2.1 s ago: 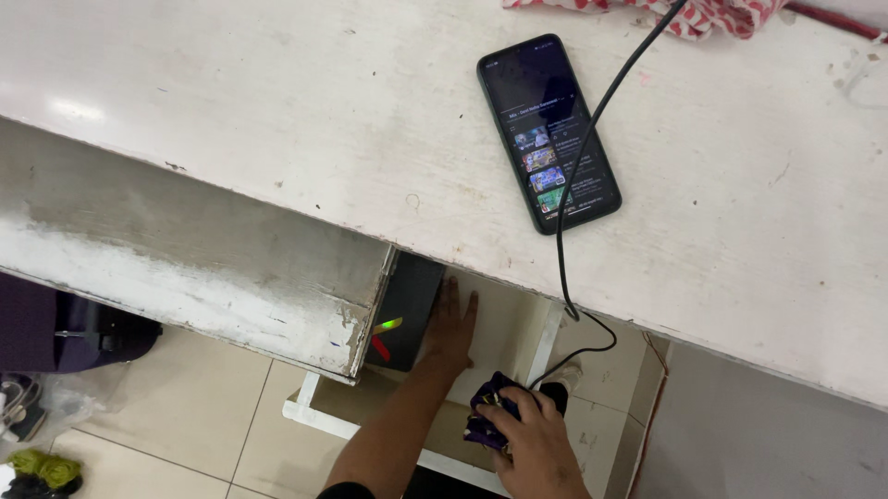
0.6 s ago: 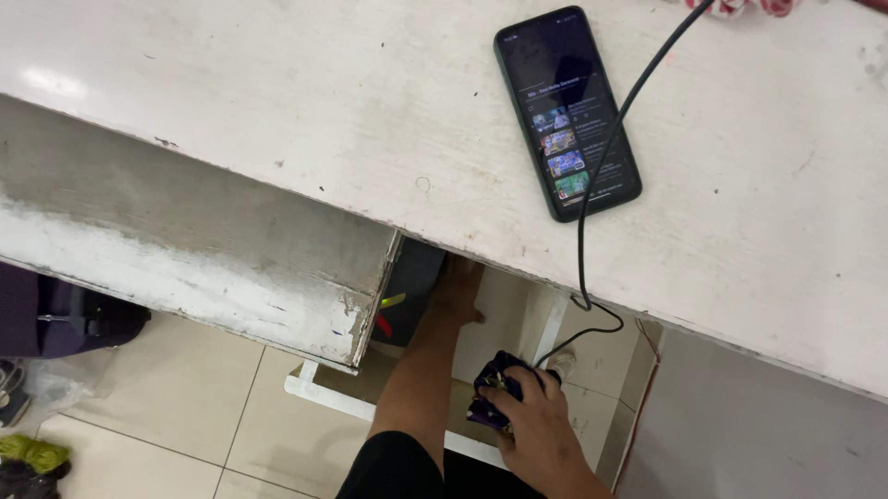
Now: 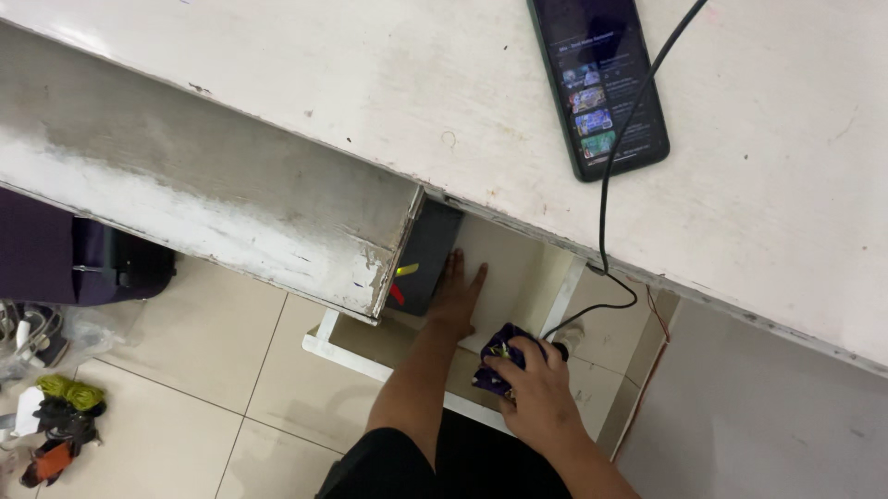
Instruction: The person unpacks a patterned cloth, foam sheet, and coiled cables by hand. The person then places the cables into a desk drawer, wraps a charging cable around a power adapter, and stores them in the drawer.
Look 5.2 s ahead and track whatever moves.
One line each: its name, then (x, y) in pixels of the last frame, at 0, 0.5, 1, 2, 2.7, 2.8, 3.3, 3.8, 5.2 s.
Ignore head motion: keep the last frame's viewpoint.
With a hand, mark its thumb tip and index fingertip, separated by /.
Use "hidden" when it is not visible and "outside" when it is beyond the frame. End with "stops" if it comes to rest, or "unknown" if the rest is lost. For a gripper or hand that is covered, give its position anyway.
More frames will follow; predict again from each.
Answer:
purple patterned cloth: (504, 359) (505, 368) (507, 367) (502, 363) (505, 362) (504, 361) (552, 336) (705, 366) outside
left hand: (467, 329)/(482, 265) (477, 353)/(467, 290) (481, 366)/(457, 306) (485, 349)/(504, 320) (497, 289)/(521, 243) (504, 288)/(522, 244) (528, 344)/(527, 309) (673, 336)/(663, 308) unknown
right hand: (509, 409)/(489, 365) (509, 411)/(488, 367) (510, 409)/(488, 367) (509, 411)/(489, 365) (506, 409)/(486, 365) (506, 410)/(487, 366) (537, 369)/(556, 329) outside outside

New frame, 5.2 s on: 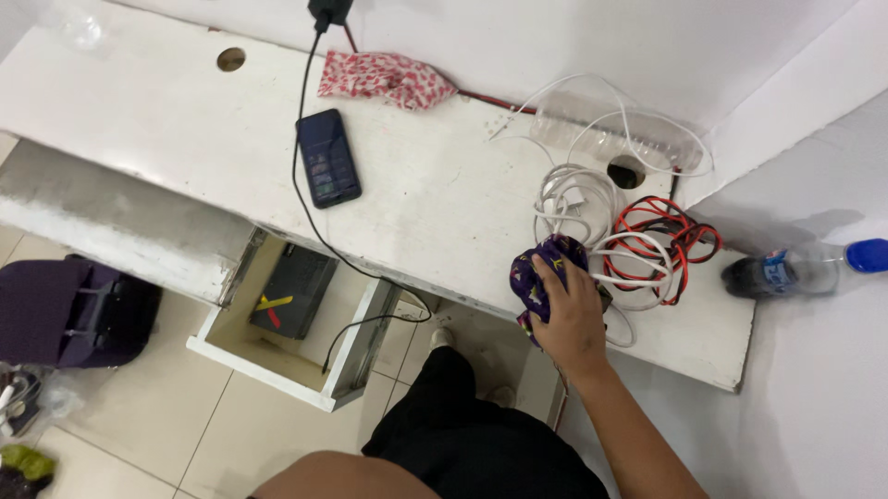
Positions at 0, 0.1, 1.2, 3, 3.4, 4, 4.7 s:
purple patterned cloth: (551, 281) (549, 268) (687, 353) (216, 353) (268, 328) (354, 286) (396, 275)
coiled red and black cable: (656, 249) (656, 249) (658, 242) (195, 435) (215, 427) (365, 334) (358, 309)
right hand: (536, 308)/(539, 251) (532, 309)/(537, 253) (681, 353)/(731, 324) (244, 407)/(188, 378) unknown

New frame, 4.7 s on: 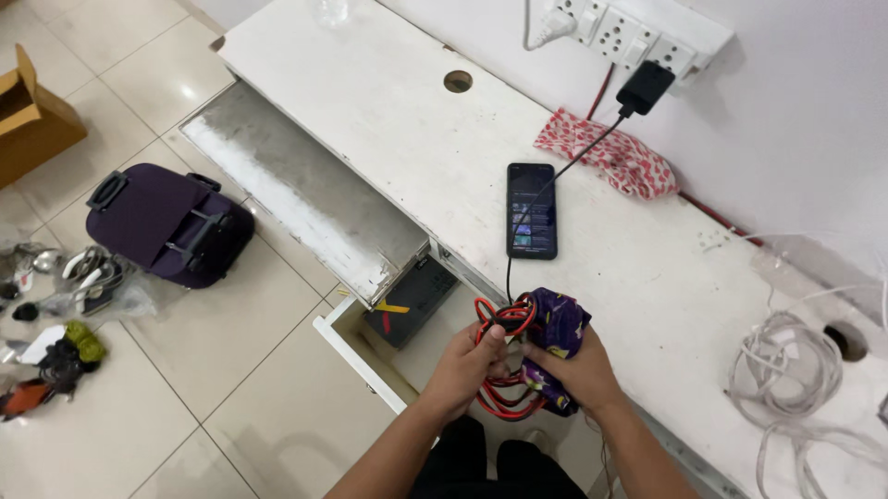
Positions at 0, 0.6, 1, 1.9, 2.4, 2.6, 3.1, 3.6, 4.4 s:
purple patterned cloth: (556, 340) (715, 487) outside outside outside outside outside outside outside
coiled red and black cable: (508, 358) (642, 477) outside outside (662, 486) (636, 476) outside outside outside
left hand: (499, 327)/(504, 342) (664, 453)/(660, 422) (712, 488)/outside (730, 487)/(745, 490) (640, 427)/(650, 449) (605, 419)/(622, 436) (613, 454)/(625, 461) outside/(688, 496) (633, 466)/(618, 478)
right hand: (526, 356)/(540, 325) (680, 486)/(699, 462) outside outside outside outside outside outside outside

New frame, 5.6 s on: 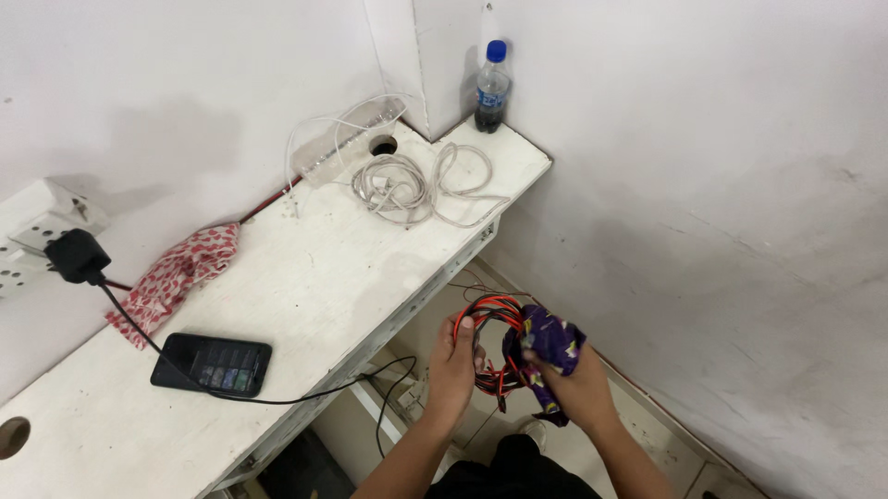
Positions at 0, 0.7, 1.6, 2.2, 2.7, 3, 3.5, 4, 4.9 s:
purple patterned cloth: (551, 353) (544, 340) (512, 358) (522, 315) (562, 271) (544, 272) (486, 307) (428, 369) (422, 458)
coiled red and black cable: (495, 344) (476, 346) (486, 381) (493, 355) (519, 279) (521, 300) (463, 389) (365, 486) outside
left hand: (466, 319)/(480, 322) (450, 324)/(464, 320) (472, 341)/(486, 344) (487, 309)/(494, 311) (472, 261)/(485, 255) (470, 282)/(435, 273) (453, 381)/(433, 375) outside/(338, 485) outside
right hand: (531, 357)/(549, 332) (534, 374)/(528, 331) (500, 368)/(509, 333) (510, 334)/(508, 292) (554, 260)/(532, 252) (533, 273)/(511, 258) (478, 306)/(464, 297) (416, 374)/(416, 354) (410, 456)/(410, 443)

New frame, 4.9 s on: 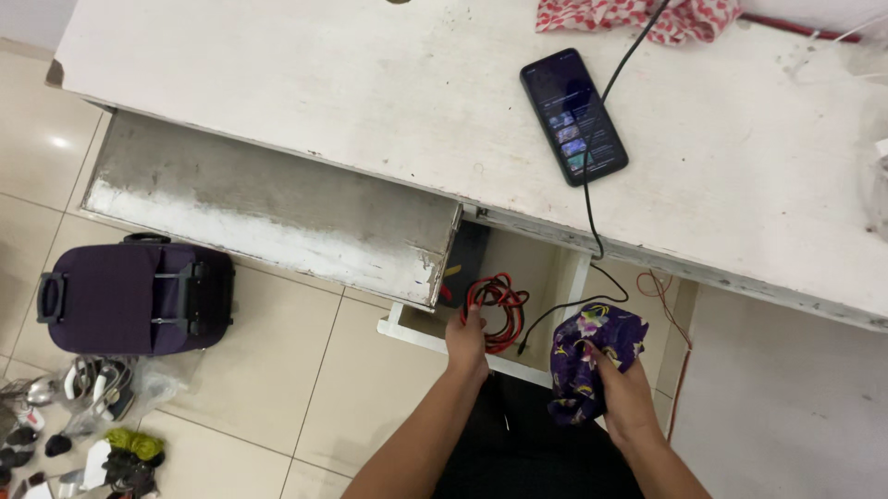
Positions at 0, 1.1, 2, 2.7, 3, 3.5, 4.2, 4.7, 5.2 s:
purple patterned cloth: (592, 356) (559, 358) (478, 336) (474, 344) (472, 335) (468, 338) (468, 348) (474, 349) (472, 336)
coiled red and black cable: (494, 310) (454, 323) (451, 332) stops
left hand: (471, 305)/(475, 301) (439, 314)/(432, 298) (433, 340)/(447, 324) (437, 335)/(437, 325) (428, 336)/(432, 322) (427, 332)/(428, 324) (429, 339)/(428, 323) (440, 342)/(432, 345) (436, 340)/(428, 339)
right hand: (591, 346)/(591, 333) (551, 351)/(556, 342) (482, 343)/(467, 320) (494, 358)/(466, 339) (490, 352)/(468, 304) (481, 345)/(466, 319) (493, 357)/(468, 336) (500, 359)/(475, 333) (495, 356)/(461, 315)

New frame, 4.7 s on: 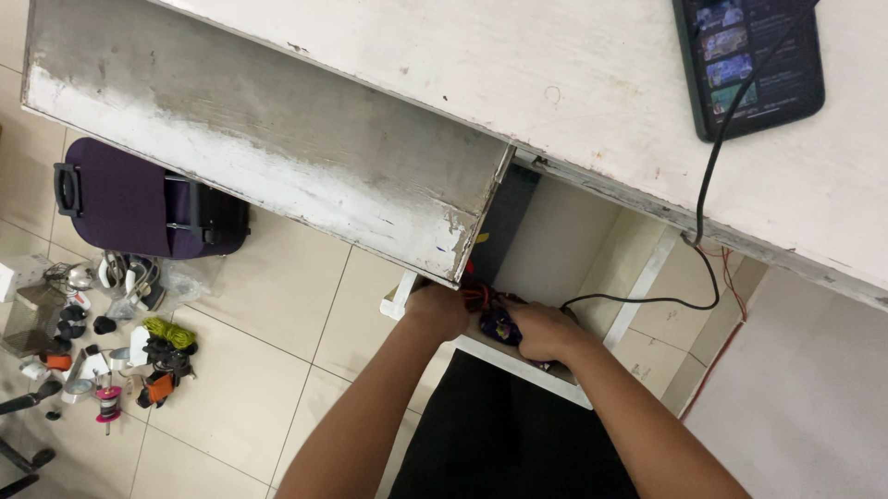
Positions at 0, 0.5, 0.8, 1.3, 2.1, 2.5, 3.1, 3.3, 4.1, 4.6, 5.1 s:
purple patterned cloth: (501, 323) (501, 311) (503, 313) (496, 316) (823, 454) outside outside outside outside outside outside
coiled red and black cable: (476, 298) (470, 296) (467, 295) (468, 296) (500, 303) stops
left hand: (461, 310)/(452, 311) (457, 309)/(447, 304) (458, 309)/(450, 304) (473, 312)/(447, 299) (855, 441)/(822, 367) outside outside outside outside outside outside
right hand: (531, 340)/(503, 304) (526, 336)/(489, 283) (530, 333)/(496, 300) (523, 337)/(498, 300) (813, 459)/(812, 406) outside outside unknown

